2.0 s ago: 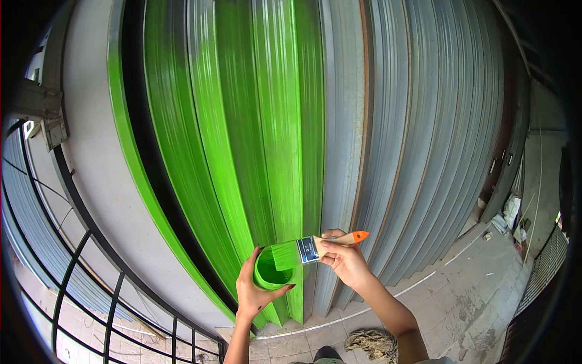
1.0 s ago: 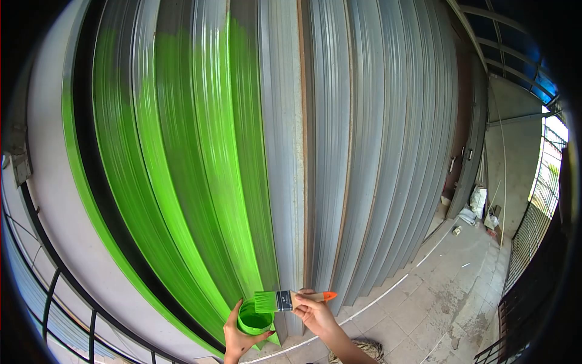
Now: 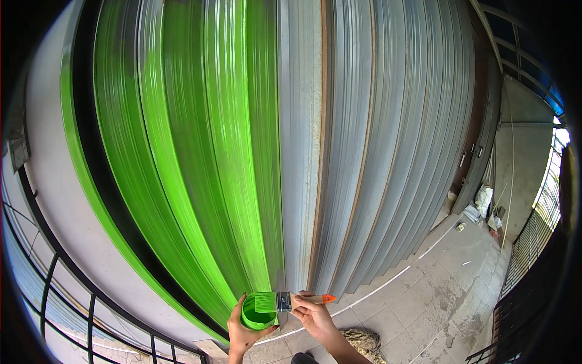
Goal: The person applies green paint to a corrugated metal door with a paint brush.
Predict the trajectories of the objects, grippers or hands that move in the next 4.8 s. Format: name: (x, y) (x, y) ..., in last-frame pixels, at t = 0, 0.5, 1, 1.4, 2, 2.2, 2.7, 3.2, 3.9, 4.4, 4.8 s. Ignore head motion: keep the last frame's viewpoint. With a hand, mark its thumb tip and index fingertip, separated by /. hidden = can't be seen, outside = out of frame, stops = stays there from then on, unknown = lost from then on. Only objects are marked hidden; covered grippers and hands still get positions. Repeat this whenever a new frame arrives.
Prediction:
green paint container: (258, 313) (262, 312) (260, 314) (249, 318) (261, 314) (260, 315) (254, 321) (252, 323) (248, 330) (252, 327) (254, 326)
paint brush with orange-tipped handle: (294, 301) (297, 302) (321, 289) (299, 291) (296, 293) (297, 282) (298, 297) (290, 290) (291, 299) (294, 283) (295, 283)
left hand: (276, 326)/(245, 296) (279, 327)/(249, 296) (277, 327)/(254, 302) (261, 328)/(241, 311) (273, 323)/(252, 304) (271, 325)/(253, 305) (265, 329)/(247, 312) (264, 332)/(242, 315) (259, 339)/(239, 321) (264, 335)/(243, 319) (267, 335)/(245, 318)
right hand: (298, 300)/(301, 295) (302, 301)/(304, 296) (327, 290)/(325, 285) (298, 289)/(300, 288) (294, 288)/(294, 288) (296, 278)/(296, 278) (294, 290)/(296, 289) (289, 287)/(290, 286) (290, 294)/(292, 293) (293, 281)/(295, 278) (292, 278)/(292, 277)

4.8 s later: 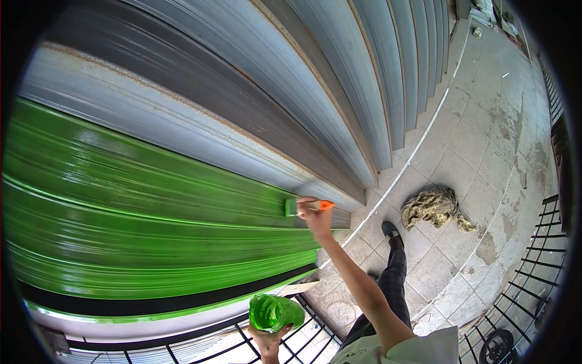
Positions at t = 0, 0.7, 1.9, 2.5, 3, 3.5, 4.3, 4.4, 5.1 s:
green paint container: (276, 312) (268, 313) (264, 316) (258, 323) (249, 333) (249, 335) (244, 326) (245, 321) (203, 332)
paint brush with orange-tipped handle: (308, 207) (313, 203) (326, 210) (320, 223) (313, 227) (311, 225) (318, 245) (306, 276) outside
left hand: (291, 323)/(264, 302) (284, 323)/(258, 302) (280, 325)/(254, 306) (276, 333)/(250, 313) (269, 344)/(239, 320) (270, 346)/(241, 323) (268, 341)/(228, 308) (271, 338)/(225, 303) (239, 333)/(159, 323)
right hand: (302, 203)/(301, 200) (306, 200)/(306, 196) (323, 208)/(325, 204) (315, 220)/(318, 216) (309, 225)/(312, 221) (309, 225)/(310, 220) (319, 249)/(321, 229) (309, 285)/(311, 259) outside

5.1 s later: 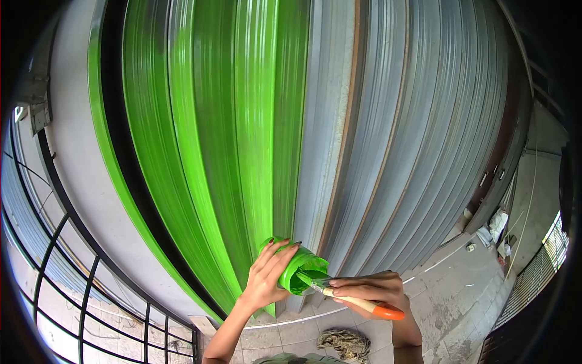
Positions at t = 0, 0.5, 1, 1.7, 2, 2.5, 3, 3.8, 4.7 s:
green paint container: (296, 268) (374, 258) (399, 266) (386, 277) (359, 287) (249, 308) (239, 314) (239, 317) (239, 320)
paint brush with orange-tipped handle: (346, 295) (407, 276) (424, 282) (425, 265) (400, 265) (315, 296) (291, 294) stops
left hand: (296, 283)/(297, 247) (366, 275)/(384, 241) (390, 281)/(412, 247) (390, 294)/(382, 255) (369, 301)/(346, 268) (265, 320)/(240, 297) (248, 325)/(231, 303) (246, 331)/(236, 306) (246, 332)/(237, 308)
right hand: (338, 303)/(334, 290) (403, 279)/(400, 270) (423, 287)/(420, 280) (424, 265)/(424, 256) (406, 262)/(404, 255) (319, 293)/(317, 291) (291, 291)/(293, 291) stops

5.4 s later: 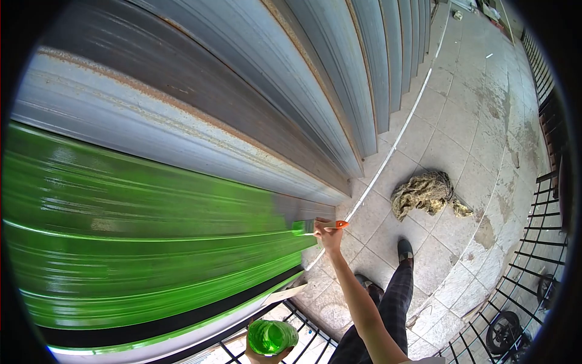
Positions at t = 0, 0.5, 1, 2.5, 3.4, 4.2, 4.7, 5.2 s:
green paint container: (271, 338) (267, 337) (268, 337) (265, 340) outside outside outside outside
paint brush with orange-tipped handle: (319, 227) (290, 212) (290, 204) (364, 227) hidden hidden hidden hidden
left hand: (292, 345)/(255, 321) (289, 346)/(253, 321) (288, 346)/(253, 321) (290, 352)/(253, 323) outside/(81, 361) outside unknown
right hand: (313, 222)/(315, 217) (286, 210)/(287, 201) (280, 202)/(281, 194) (363, 225)/(365, 216) unknown

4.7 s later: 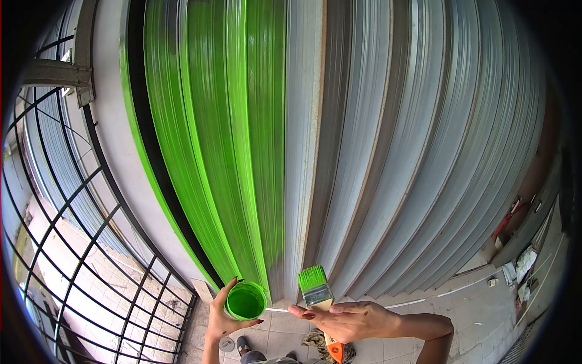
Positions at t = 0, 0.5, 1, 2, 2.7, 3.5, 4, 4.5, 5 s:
green paint container: (241, 301) (245, 303) (244, 308) (257, 310) (258, 313) (255, 312) (255, 314) (267, 306) (280, 295)
paint brush with orange-tipped handle: (324, 311) (323, 313) (319, 320) (326, 318) (322, 319) (322, 318) (318, 318) (331, 305) (304, 310)
right hand: (323, 318)/(316, 305) (323, 322)/(303, 308) (318, 327)/(301, 316) (327, 326)/(317, 318) (325, 331)/(311, 322) (308, 321)/(296, 316) (311, 319)/(299, 318) (326, 317)/(320, 302) (300, 313)/(286, 308)

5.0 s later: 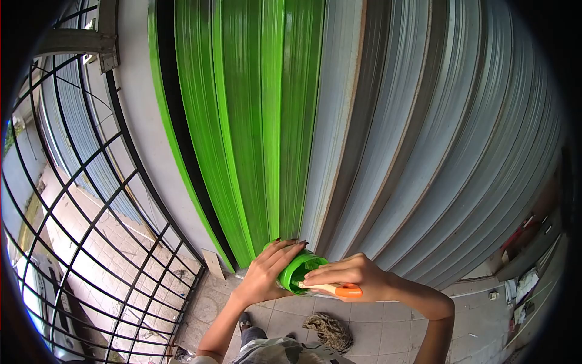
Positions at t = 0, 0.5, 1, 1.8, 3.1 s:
green paint container: (298, 271) (303, 269) (296, 267) (286, 268) (257, 263)
paint brush with orange-tipped handle: (323, 288) (325, 284) (338, 257) (348, 271) (370, 272)
left hand: (297, 288)/(301, 242) (300, 284)/(308, 238) (300, 287)/(292, 238) (291, 282)/(284, 252) (254, 289)/(261, 246)
right hand: (318, 291)/(305, 284) (320, 287)/(309, 280) (340, 256)/(339, 248) (362, 270)/(357, 263) (378, 278)/(375, 272)

